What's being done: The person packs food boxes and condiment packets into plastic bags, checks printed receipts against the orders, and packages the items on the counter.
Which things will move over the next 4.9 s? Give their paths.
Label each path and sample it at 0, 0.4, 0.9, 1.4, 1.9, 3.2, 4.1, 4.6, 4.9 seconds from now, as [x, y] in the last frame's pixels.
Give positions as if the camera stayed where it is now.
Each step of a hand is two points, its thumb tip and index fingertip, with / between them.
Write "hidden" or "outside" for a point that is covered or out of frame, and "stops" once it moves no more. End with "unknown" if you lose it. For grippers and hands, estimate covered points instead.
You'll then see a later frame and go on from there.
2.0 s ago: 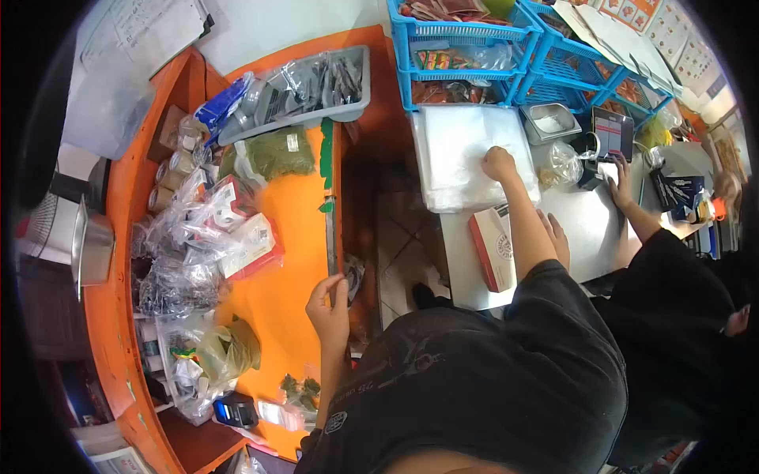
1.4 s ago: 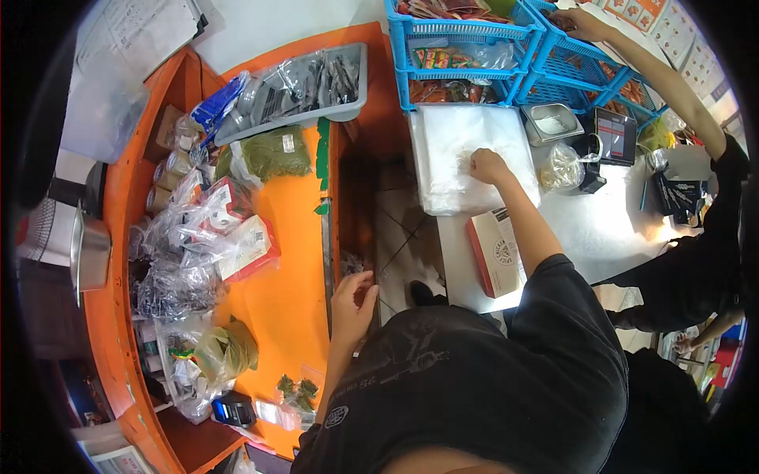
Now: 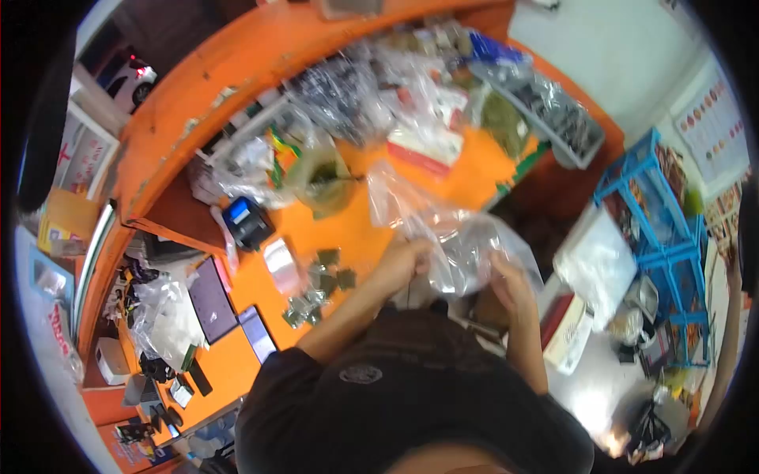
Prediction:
clear plastic bag: [453, 241] [431, 260] [369, 258] [360, 219] [358, 214] [359, 210] stops
left hand: [429, 243]/[426, 230] [390, 267]/[380, 268] [364, 254]/[372, 261] [364, 246]/[371, 246] [373, 242]/[379, 242] stops
right hand: [492, 259]/[486, 245] [461, 252]/[462, 261] [352, 229]/[351, 237] outside outside outside outside outside outside

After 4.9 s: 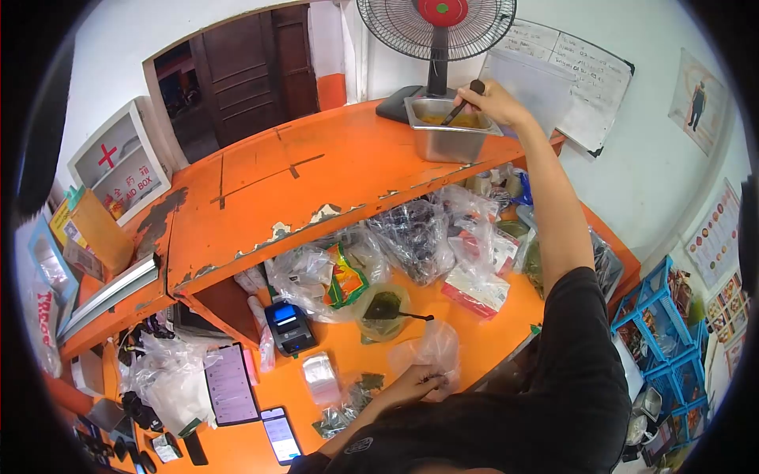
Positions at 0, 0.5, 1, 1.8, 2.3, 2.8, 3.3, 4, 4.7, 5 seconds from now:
black-handled ladle: [461, 104] [468, 107] [487, 100] [485, 101] [480, 103] [462, 108] [474, 107] [462, 105] [460, 106] [491, 102]
right hand: [460, 92]/[461, 106] [467, 94]/[467, 105] [482, 82]/[486, 96] [481, 84]/[485, 96] [479, 87]/[480, 101] [462, 97]/[462, 110] [473, 90]/[473, 105] [462, 91]/[461, 104] [460, 92]/[460, 106] [487, 85]/[489, 99]

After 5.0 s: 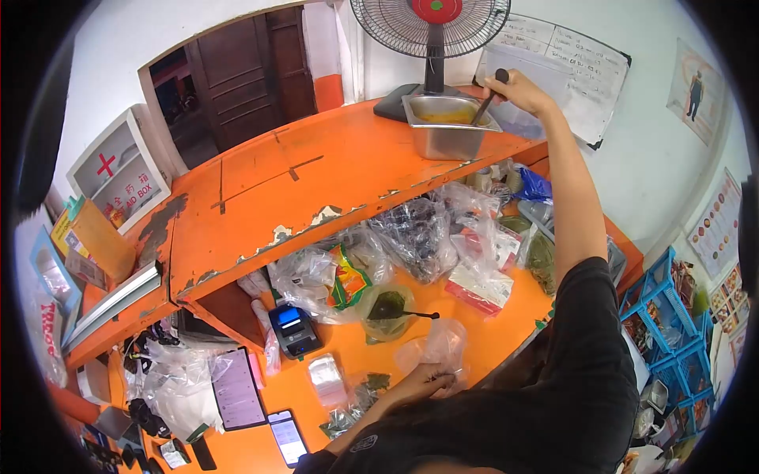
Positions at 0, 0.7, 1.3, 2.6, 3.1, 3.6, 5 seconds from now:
clear plastic bag: [439, 351] [440, 351] [440, 351] [450, 360] [460, 369] [494, 382] [480, 368]
black-handled ladle: [489, 98] [491, 100] [495, 103] [447, 114] hidden hidden hidden
left hand: [451, 379]/[451, 382] [450, 379]/[452, 380] [452, 380]/[453, 382] [449, 375]/[451, 378] [474, 393]/[464, 395] [421, 369]/[404, 378] [441, 357]/[432, 350]
right hand: [485, 81]/[486, 95] [485, 84]/[487, 98] [491, 86]/[491, 100] [470, 139]/[471, 120] [463, 383]/[464, 387] [561, 390]/[563, 400] [512, 377]/[510, 360]

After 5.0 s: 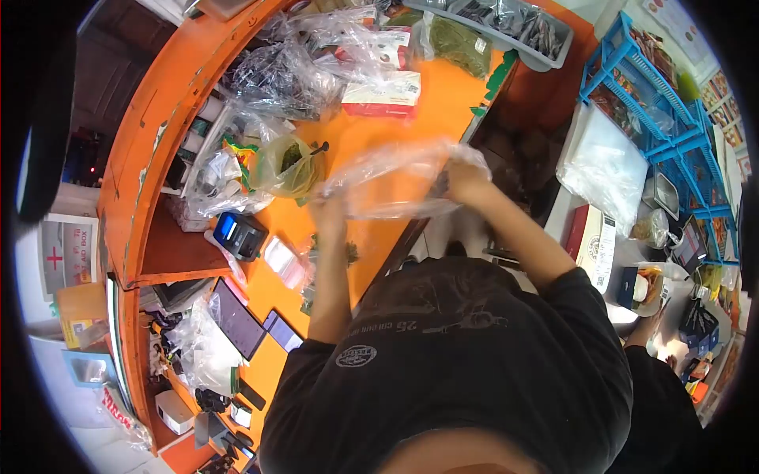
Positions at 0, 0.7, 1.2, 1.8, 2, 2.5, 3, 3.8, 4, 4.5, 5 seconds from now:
clear plastic bag: [397, 181] [387, 180] [398, 158] [401, 153] [401, 153] [401, 153] [383, 152] [378, 214] [375, 203] [378, 191] [370, 176]
red and white food box with receipt: [592, 246] [592, 246] [592, 246] [592, 246] [592, 246] [592, 246] [583, 241] [333, 189] [361, 193] [373, 190] [352, 186]
left hand: [349, 186]/[342, 183] [351, 205]/[345, 190] [389, 150]/[383, 148] [536, 178]/[534, 175] [534, 168]/[533, 163] [565, 151]/[568, 133] [346, 135]/[342, 129] [343, 233]/[324, 202] [340, 241]/[317, 206] [363, 220]/[328, 215] [320, 194]/[324, 192]
right hand: [446, 181]/[435, 160] [442, 150]/[420, 150] [672, 249]/[665, 250] [645, 189]/[645, 189] [660, 123]/[660, 123] [606, 168]/[611, 139] [575, 243]/[619, 236] [364, 210]/[313, 165] [388, 205]/[340, 179] [405, 165]/[407, 147] [398, 128]/[401, 130]

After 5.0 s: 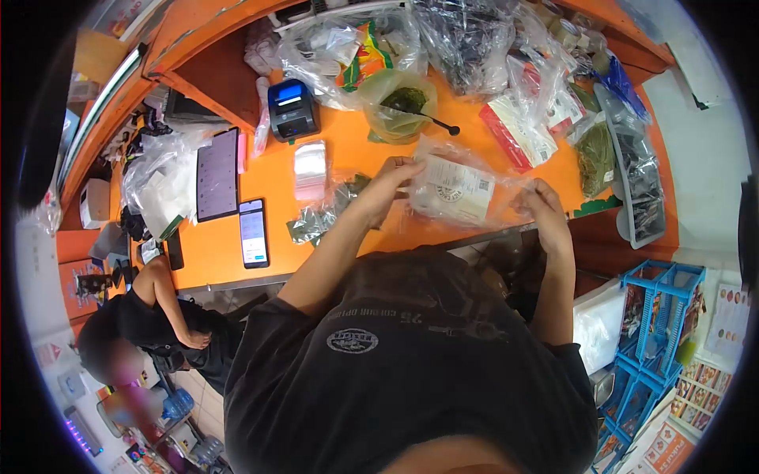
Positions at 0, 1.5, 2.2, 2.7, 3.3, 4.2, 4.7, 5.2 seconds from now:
clear plastic bag: [463, 190] [441, 223] [452, 215] [490, 184] [468, 221] [447, 192] [434, 187] [436, 218]
red and white food box with receipt: [452, 191] hidden [471, 249] [530, 206] [482, 209] [469, 211] [465, 211] [455, 211]
thin white zip tie: hidden hidden hidden hidden hidden hidden [606, 389] [520, 197]
left hand: [421, 168]/[418, 165] [446, 263]/[468, 191] [461, 255]/[472, 244] [543, 141]/[533, 146] [498, 211]/[504, 203] [488, 216]/[491, 203] [477, 214]/[482, 202] [449, 214]/[457, 204]
right hand: [528, 191]/[528, 195] [462, 239]/[469, 232] [452, 127]/[454, 134] [522, 238]/[565, 220] [466, 234]/[457, 220] [603, 385]/[599, 390] [608, 402]/[605, 405] [532, 201]/[532, 203]

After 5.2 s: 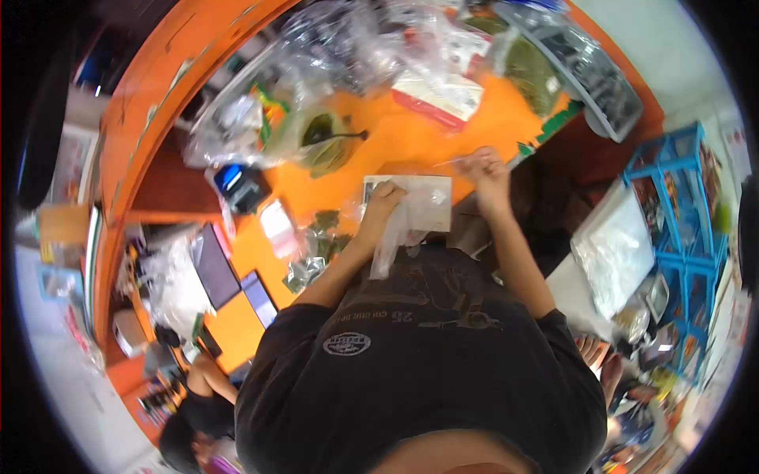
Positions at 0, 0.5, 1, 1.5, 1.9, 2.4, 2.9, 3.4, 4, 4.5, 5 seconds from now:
clear plastic bag: [401, 216] [416, 225] [380, 190] [389, 194] [393, 196] [395, 200] [402, 205] [441, 202] [455, 11] [460, 3] [460, 3]
red and white food box with receipt: [409, 203] [376, 202] [404, 208] [415, 209] [416, 210] [417, 209] [415, 206] [427, 196] [444, 20] [459, 17] [459, 17]
thin white zip tie: [457, 160] [430, 187] [402, 214] [408, 212] [412, 201] [413, 201] [419, 205] hidden hidden hidden hidden
left hand: [403, 209]/[406, 196] [401, 208]/[401, 197] [406, 195]/[407, 197] [407, 201]/[404, 189] [406, 202]/[402, 190] [410, 209]/[410, 201] [403, 209]/[407, 205] [461, 254]/[476, 221] [388, 187]/[393, 170] [409, 201]/[416, 189] [481, 265]/[490, 257]
right hand: [470, 157]/[472, 158] [420, 200]/[419, 196] [415, 216]/[411, 205] [417, 215]/[414, 208] [415, 210]/[415, 208] [416, 213]/[416, 213] [428, 209]/[428, 206] [435, 210]/[443, 196] outside/[472, 0] [530, 157]/[537, 150] [612, 261]/[613, 263]

